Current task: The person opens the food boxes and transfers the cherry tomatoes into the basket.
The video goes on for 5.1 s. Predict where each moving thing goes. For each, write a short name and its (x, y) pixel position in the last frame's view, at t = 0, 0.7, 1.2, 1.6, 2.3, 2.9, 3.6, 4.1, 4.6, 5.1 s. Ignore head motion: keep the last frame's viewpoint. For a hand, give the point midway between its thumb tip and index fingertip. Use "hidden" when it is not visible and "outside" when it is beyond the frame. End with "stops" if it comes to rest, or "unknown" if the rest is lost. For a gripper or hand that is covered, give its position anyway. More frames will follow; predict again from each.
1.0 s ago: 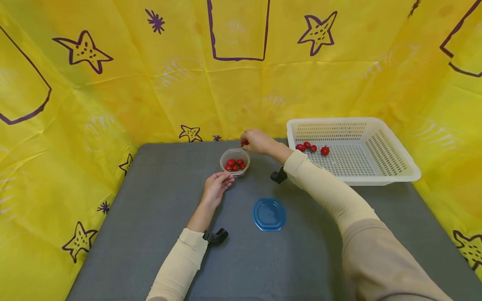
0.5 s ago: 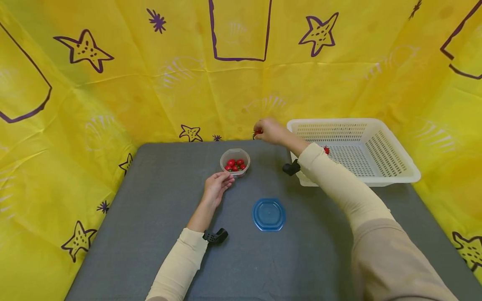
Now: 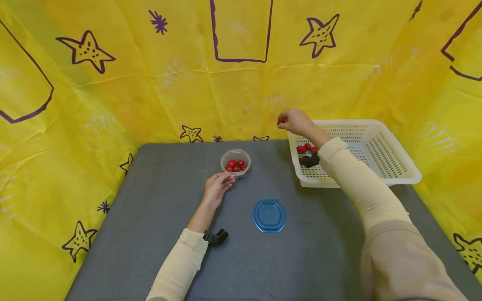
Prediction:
red cherry tomato: (282, 121) (313, 122) hidden hidden hidden (334, 151) stops
right hand: (276, 125) (308, 126) (327, 136) (339, 143) (340, 146) (330, 138) (291, 125) (266, 130) (243, 142) (228, 160)

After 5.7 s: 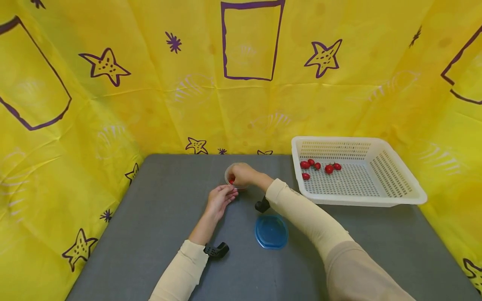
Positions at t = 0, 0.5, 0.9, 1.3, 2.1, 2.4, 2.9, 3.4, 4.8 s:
red cherry tomato: hidden hidden hidden (234, 172) (254, 154) (261, 148) (275, 143) (294, 141) hidden
right hand: (228, 184) (228, 183) (228, 183) (228, 178) (248, 158) (255, 152) (269, 146) (290, 143) (341, 162)

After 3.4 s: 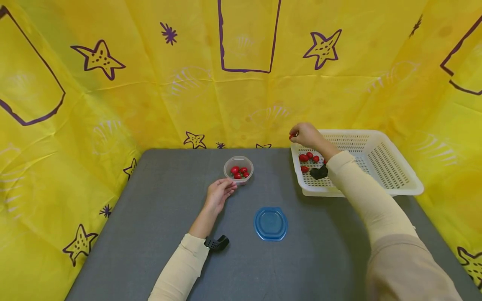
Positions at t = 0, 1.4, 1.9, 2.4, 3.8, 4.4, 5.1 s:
red cherry tomato: (293, 135) hidden (345, 165) stops
right hand: (289, 137) (340, 156) (343, 164) (337, 156) (265, 143) (242, 156) (231, 172)

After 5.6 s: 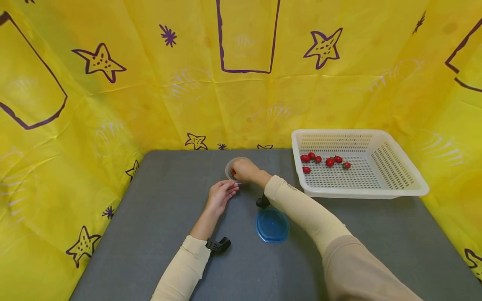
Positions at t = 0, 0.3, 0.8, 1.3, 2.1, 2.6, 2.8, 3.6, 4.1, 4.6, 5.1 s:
red cherry tomato: (233, 172) (233, 171) (233, 171) (237, 162) (274, 134) (304, 130) (307, 137) (319, 164) stops
right hand: (232, 175) (231, 175) (231, 175) (232, 166) (268, 139) (300, 135) (307, 143) (314, 165) (311, 154) (295, 145) (273, 144)

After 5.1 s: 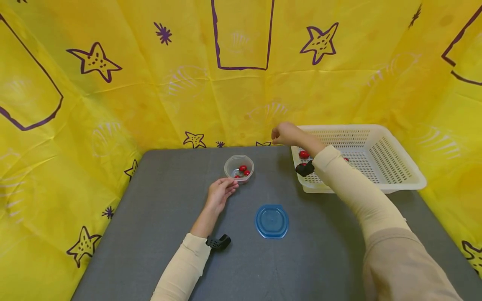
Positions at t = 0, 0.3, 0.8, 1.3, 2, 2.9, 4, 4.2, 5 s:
red cherry tomato: (237, 176) (237, 176) (237, 176) (237, 176) (237, 176) (234, 174) (261, 148) (271, 143) (314, 129)
right hand: (271, 141) (257, 147) (239, 163) (232, 171) (232, 177) (230, 177) (259, 150) (269, 144) (314, 130)

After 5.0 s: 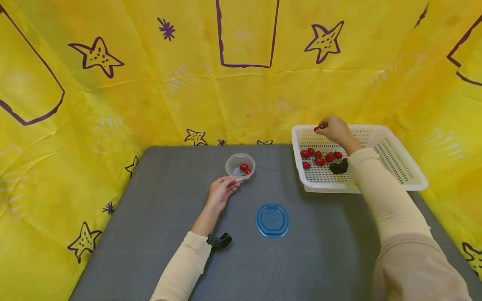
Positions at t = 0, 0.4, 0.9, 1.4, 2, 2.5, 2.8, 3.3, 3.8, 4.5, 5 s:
red cherry tomato: (317, 129) (329, 135) (339, 153) (334, 159) stops
right hand: (316, 129) (328, 136) (339, 152) (336, 157) (329, 150) (306, 139) (291, 136) (267, 139) (245, 151) (234, 165) (235, 171)

